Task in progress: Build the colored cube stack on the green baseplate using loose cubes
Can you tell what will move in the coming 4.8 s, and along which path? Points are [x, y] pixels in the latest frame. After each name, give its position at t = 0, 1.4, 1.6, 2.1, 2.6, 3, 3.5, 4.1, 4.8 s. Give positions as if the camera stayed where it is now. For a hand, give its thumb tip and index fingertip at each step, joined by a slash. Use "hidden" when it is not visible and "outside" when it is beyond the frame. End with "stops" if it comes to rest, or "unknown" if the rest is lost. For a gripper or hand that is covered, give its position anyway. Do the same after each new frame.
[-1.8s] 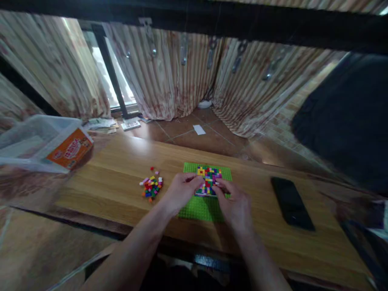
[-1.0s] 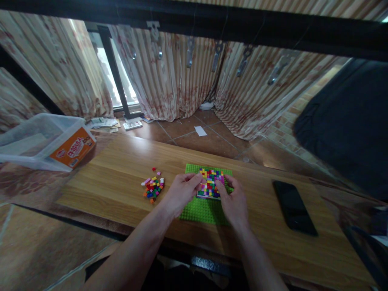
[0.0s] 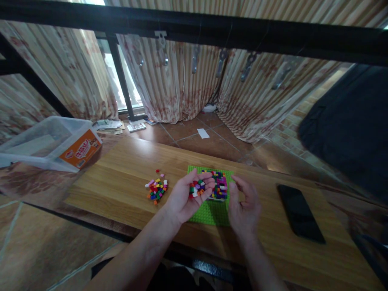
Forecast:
small white cube: hidden [220, 192] [224, 189] [232, 186] [222, 187] stops
small white cube: hidden hidden hidden hidden hidden hidden hidden [202, 190] [205, 198]
left hand: [197, 170]/[210, 175] [223, 188]/[216, 199] [220, 188]/[217, 196] [208, 181]/[207, 185] [204, 179]/[204, 185] [202, 179]/[203, 184] [206, 180]/[205, 187] [204, 183]/[209, 184] [208, 183]/[215, 181]
right hand: [233, 185]/[230, 179] [221, 194]/[217, 194] [225, 191]/[224, 191] [233, 188]/[229, 184] [223, 191]/[222, 188] [221, 191]/[222, 187] [221, 189]/[223, 185] [230, 187]/[230, 184] [206, 200]/[203, 195]

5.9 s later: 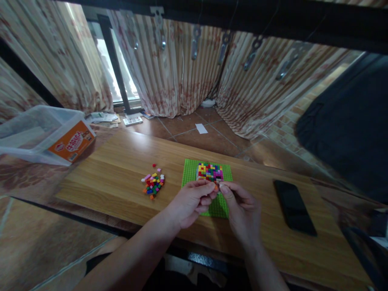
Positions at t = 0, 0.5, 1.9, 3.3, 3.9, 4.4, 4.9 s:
left hand: [219, 185]/[214, 191] [204, 175]/[202, 182] [204, 175]/[201, 181] [216, 179]/[214, 186] [204, 171]/[201, 174] [197, 171]/[199, 175] [195, 171]/[200, 175]
right hand: [223, 187]/[219, 186] [225, 184]/[222, 182] [222, 181]/[223, 181] [227, 182]/[223, 181] [222, 180]/[221, 180] [227, 175]/[223, 176] [219, 175]/[218, 174]

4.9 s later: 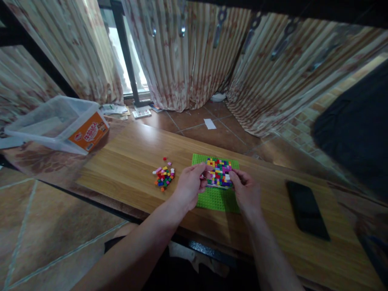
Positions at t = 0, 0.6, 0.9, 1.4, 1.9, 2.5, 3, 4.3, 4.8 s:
green baseplate with colored cube stack: [216, 183] [218, 184] [221, 190] stops
handful of small colored cubes: hidden hidden hidden [205, 174] [212, 181] [210, 186] [210, 187] hidden hidden
small purple cube: hidden hidden hidden hidden [215, 179] [212, 182] [214, 182] [239, 197] [234, 193]
left hand: [207, 166]/[212, 171] [208, 168]/[209, 170] [207, 170]/[208, 172] [197, 155]/[213, 155] [205, 158]/[224, 161] [204, 158]/[227, 165] [207, 161]/[226, 167] [220, 176]/[217, 181] [221, 176]/[219, 181]
right hand: [230, 172]/[228, 171] [239, 173]/[227, 170] [245, 179]/[235, 175] [221, 188]/[216, 181] [222, 180]/[218, 170] [218, 187]/[210, 177] [219, 184]/[211, 178] [240, 194]/[237, 198] [234, 189]/[237, 201]

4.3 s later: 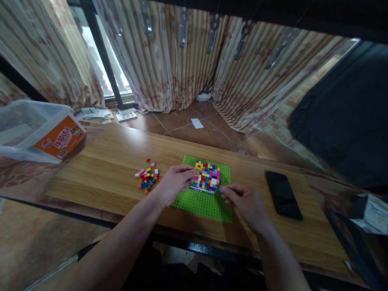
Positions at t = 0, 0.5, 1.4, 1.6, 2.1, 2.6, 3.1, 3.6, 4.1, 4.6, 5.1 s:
handful of small colored cubes: hidden hidden [187, 180] [189, 181] [191, 184] [192, 186] [185, 182] [181, 179] [181, 180] stops
small purple cube: [221, 191] [216, 187] [215, 186] [213, 185] [213, 185] [213, 185] [213, 185] [213, 185] hidden hidden hidden
small red cube: hidden hidden hidden hidden hidden [200, 180] [222, 172] [222, 175] [212, 183] stops
left hand: [201, 172]/[198, 178] [201, 173]/[200, 178] [198, 163]/[199, 174] [194, 159]/[203, 175] [194, 165]/[206, 173] [189, 160]/[209, 170] [189, 163]/[201, 171] [186, 163]/[195, 169] [186, 163]/[194, 168] [186, 163]/[193, 167] [190, 162]/[199, 170]
right hand: [221, 188]/[220, 192] [216, 184]/[220, 195] [216, 181]/[219, 190] [239, 172]/[235, 181] [214, 184]/[209, 181] [205, 184]/[201, 175] [224, 175]/[221, 172] [224, 178]/[222, 174] [215, 184]/[213, 182] [214, 184]/[215, 181] [214, 182]/[217, 178]

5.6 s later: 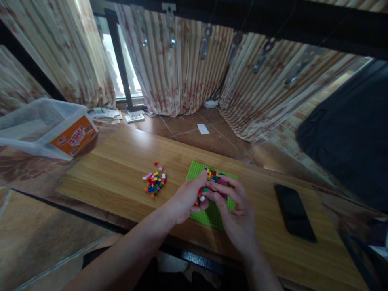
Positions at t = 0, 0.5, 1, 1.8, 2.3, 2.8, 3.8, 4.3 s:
small green cube: [206, 190] [208, 191] [214, 190] [218, 193] [219, 195] hidden hidden hidden
left hand: [211, 172]/[215, 191] [214, 180]/[210, 195] [219, 188]/[216, 195] [207, 178]/[208, 184] [208, 179]/[209, 185] [205, 167]/[217, 184] [209, 177]/[209, 188] [218, 192]/[217, 205]
right hand: [216, 195]/[212, 187] [213, 195]/[209, 190] [217, 194]/[214, 189] [221, 194]/[221, 192] [220, 194]/[223, 192] unknown

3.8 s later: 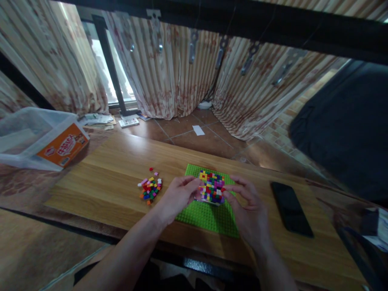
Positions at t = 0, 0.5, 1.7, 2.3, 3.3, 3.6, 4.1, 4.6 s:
left hand: [204, 180]/[205, 191] [214, 195]/[213, 208] [215, 194]/[212, 206] [190, 171]/[202, 171] [195, 171]/[208, 177] [192, 172]/[200, 175] [197, 176]/[202, 178] [199, 178]/[203, 179]
right hand: [225, 192]/[222, 190] [217, 195]/[215, 194] [216, 190]/[219, 181] [240, 185]/[234, 184] [220, 197]/[218, 195] [227, 199]/[225, 199] [221, 201]/[221, 200] [219, 199]/[221, 198]

